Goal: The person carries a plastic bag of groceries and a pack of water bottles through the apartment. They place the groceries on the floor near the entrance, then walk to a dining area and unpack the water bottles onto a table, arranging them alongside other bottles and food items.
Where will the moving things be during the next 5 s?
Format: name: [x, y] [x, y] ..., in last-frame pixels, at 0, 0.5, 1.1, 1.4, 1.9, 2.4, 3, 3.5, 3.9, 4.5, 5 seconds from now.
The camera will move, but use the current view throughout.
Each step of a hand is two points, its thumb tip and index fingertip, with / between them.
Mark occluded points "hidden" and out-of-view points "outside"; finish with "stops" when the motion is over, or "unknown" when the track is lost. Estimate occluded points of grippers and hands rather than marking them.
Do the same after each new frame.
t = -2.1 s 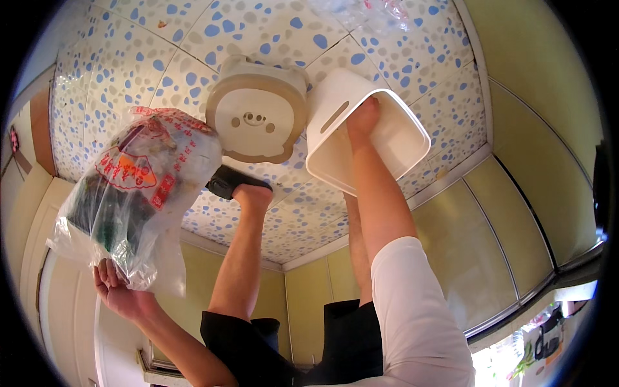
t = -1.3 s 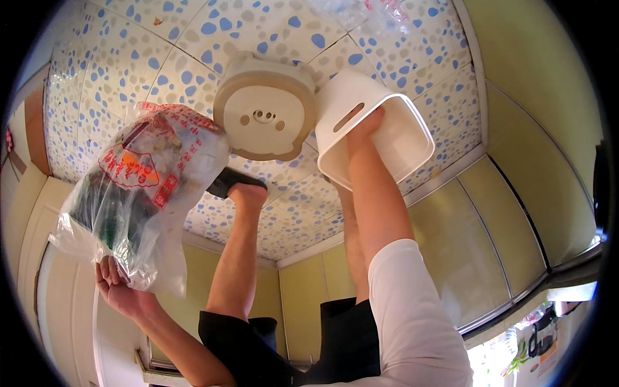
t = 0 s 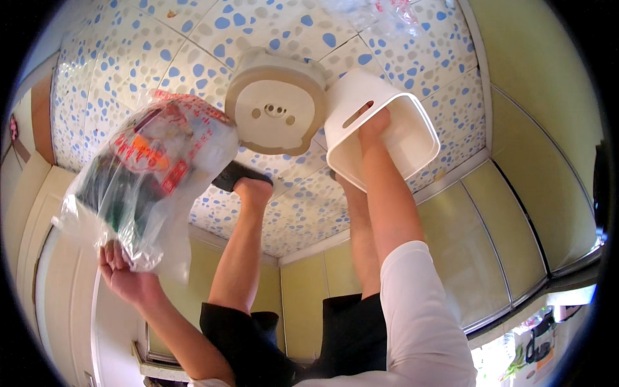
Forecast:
clear plastic bag with red print: [145, 176] [123, 225] [92, 312] [90, 331] [76, 366] hidden hidden hidden hidden hidden hidden
left hand: [103, 250]/[107, 255] [117, 268]/[123, 270] [116, 332]/[115, 320] [110, 350]/[106, 339] [92, 378]/[88, 372] unknown
right hand: [362, 101]/[367, 102] [385, 159]/[387, 154] [143, 355]/[127, 357] [146, 377]/[130, 377] unknown

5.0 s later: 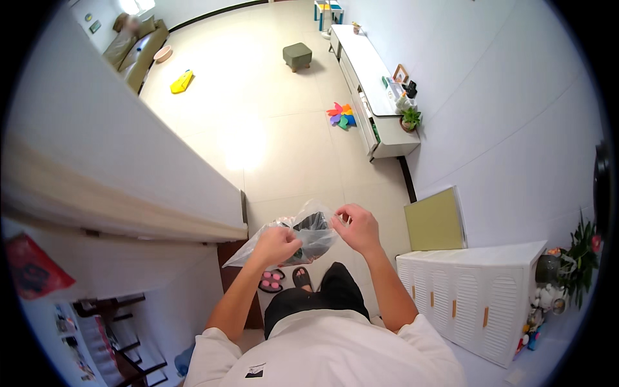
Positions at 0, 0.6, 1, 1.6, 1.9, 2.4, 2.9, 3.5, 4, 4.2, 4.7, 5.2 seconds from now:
clear plastic bag with red print: [302, 235] [287, 121] [253, 90] [233, 65] [235, 43] [248, 17] outside outside outside [340, 1] [343, 7] [345, 6]
left hand: [297, 242]/[290, 245] [272, 116]/[268, 125] [241, 91]/[239, 98] [223, 62]/[222, 69] [223, 41]/[223, 46] [240, 16]/[239, 20] outside outside outside outside [340, 4]/[338, 7] [342, 3]/[342, 6]
right hand: [336, 219]/[340, 215] [335, 98]/[339, 97] [317, 66]/[321, 68] [316, 47]/[318, 48] [300, 22]/[302, 23] [289, 7]/[292, 8] [307, 8]/[308, 10] [319, 7]/[319, 9] [336, 17]/[346, 17] [346, 23]/[358, 25] [350, 30]/[363, 31] [351, 20]/[359, 20]

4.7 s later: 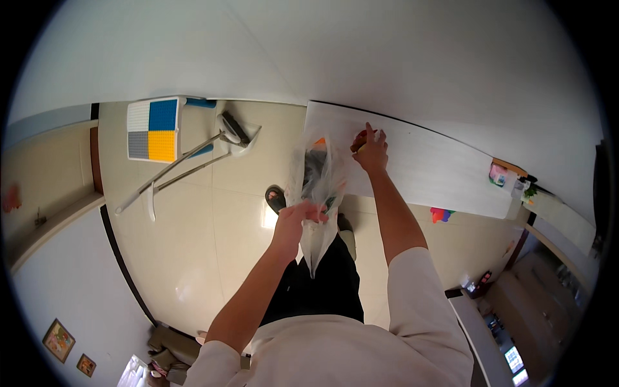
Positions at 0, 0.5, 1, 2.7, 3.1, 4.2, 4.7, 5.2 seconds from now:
clear plastic bag with red print: [319, 189] [318, 184] [329, 186] [226, 244] [176, 280] [106, 261] [81, 209] [57, 140]
cup with fruit peels: [362, 141] [374, 163] [400, 209] hidden hidden hidden hidden hidden
left hand: [304, 201]/[321, 210] [305, 195]/[321, 197] [290, 191]/[308, 207] [222, 251]/[245, 248] [188, 283]/[196, 280] [103, 273]/[104, 276] [76, 218]/[78, 217] [51, 149]/[50, 152]
right hand: [354, 156]/[368, 124] [370, 171]/[383, 148] [399, 228]/[418, 194] [238, 262]/[237, 256] [188, 303]/[183, 301] [87, 195]/[92, 192] [68, 139]/[72, 139] [71, 88]/[74, 90]

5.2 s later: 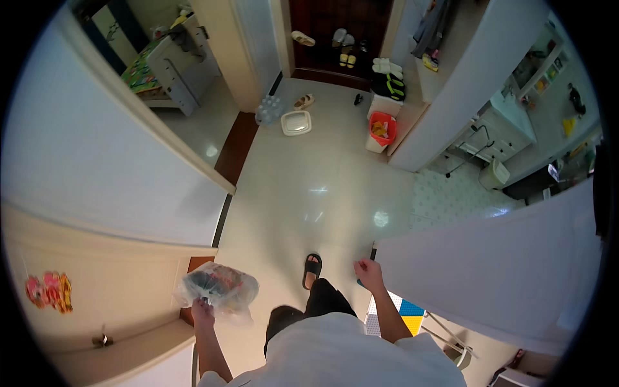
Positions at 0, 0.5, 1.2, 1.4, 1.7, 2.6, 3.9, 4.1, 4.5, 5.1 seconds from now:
clear plastic bag with red print: [219, 290] [238, 188] [256, 112] [263, 104] [278, 84] [291, 72] [285, 80] stops
left hand: [196, 296]/[197, 302] [211, 178]/[210, 181] [246, 96]/[245, 95] [250, 87]/[250, 85] [265, 67]/[266, 65] [282, 62]/[283, 59] [274, 72]/[276, 73] [274, 71]/[276, 73] [276, 70]/[280, 76] [286, 74]/[289, 77]
right hand: [353, 263]/[357, 268] [347, 176]/[351, 183] [367, 122]/[369, 128] [373, 109]/[375, 114] [379, 87]/[381, 91] [330, 53]/[331, 54] [303, 75]/[304, 80] [308, 76]/[308, 80] [311, 78]/[311, 83] [316, 81]/[316, 85]

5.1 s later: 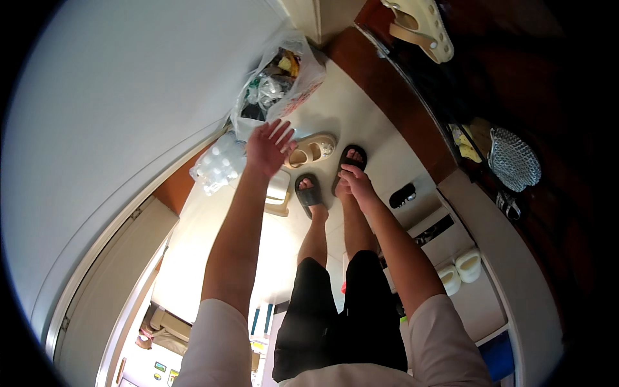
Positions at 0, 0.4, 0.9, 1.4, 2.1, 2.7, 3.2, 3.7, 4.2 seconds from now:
beige clog: [310, 150] [310, 150] [310, 150] [310, 150] [313, 147] [317, 156] [354, 206] [338, 224] [336, 223]
small black sandal with silver straps: [402, 195] [402, 195] [402, 195] [402, 195] [402, 195] [393, 205] [411, 232] [508, 233] [515, 207]
left hand: [267, 125]/[281, 120] [241, 201]/[248, 194] [248, 234]/[253, 229] [282, 200]/[281, 193] [298, 146]/[293, 145] [307, 157]/[305, 157] [333, 209]/[333, 206] [316, 230]/[316, 223] [311, 229]/[310, 221]
right hand: [341, 171]/[340, 166] [329, 177]/[331, 180] [335, 205]/[339, 208] [357, 232]/[353, 233] [367, 226]/[370, 223] [377, 205]/[383, 202] [404, 241]/[411, 226] [502, 251]/[508, 235] [525, 217]/[523, 212]

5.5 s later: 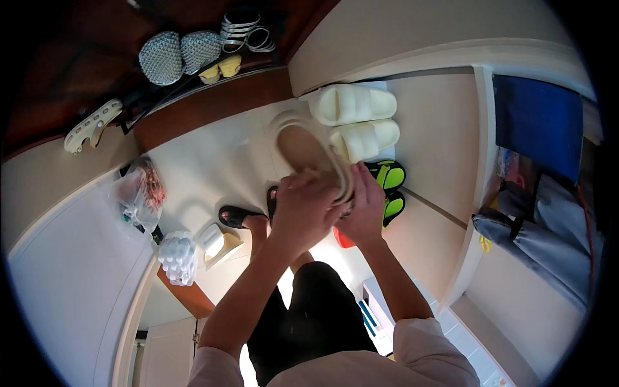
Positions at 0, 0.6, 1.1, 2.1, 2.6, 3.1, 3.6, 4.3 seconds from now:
beige clog: [311, 157] [397, 118] [390, 124] [394, 151] [394, 151] [394, 151] hidden hidden
white swing bin lid: [217, 244] [217, 244] [217, 244] [217, 244] [221, 245] [279, 261] [316, 262] [361, 238]
left hand: [337, 207]/[336, 192] [278, 225]/[278, 215] [237, 298]/[232, 293] [233, 329]/[232, 323] [222, 315]/[224, 309] [258, 291]/[249, 278] [301, 285]/[293, 268] [345, 245]/[353, 227]
right hand: [328, 203]/[352, 168] [387, 148]/[415, 134] [367, 177]/[383, 155] [221, 258]/[226, 248] [236, 251]/[234, 249] [315, 270]/[307, 261] [335, 287]/[339, 271] [349, 266]/[354, 257]

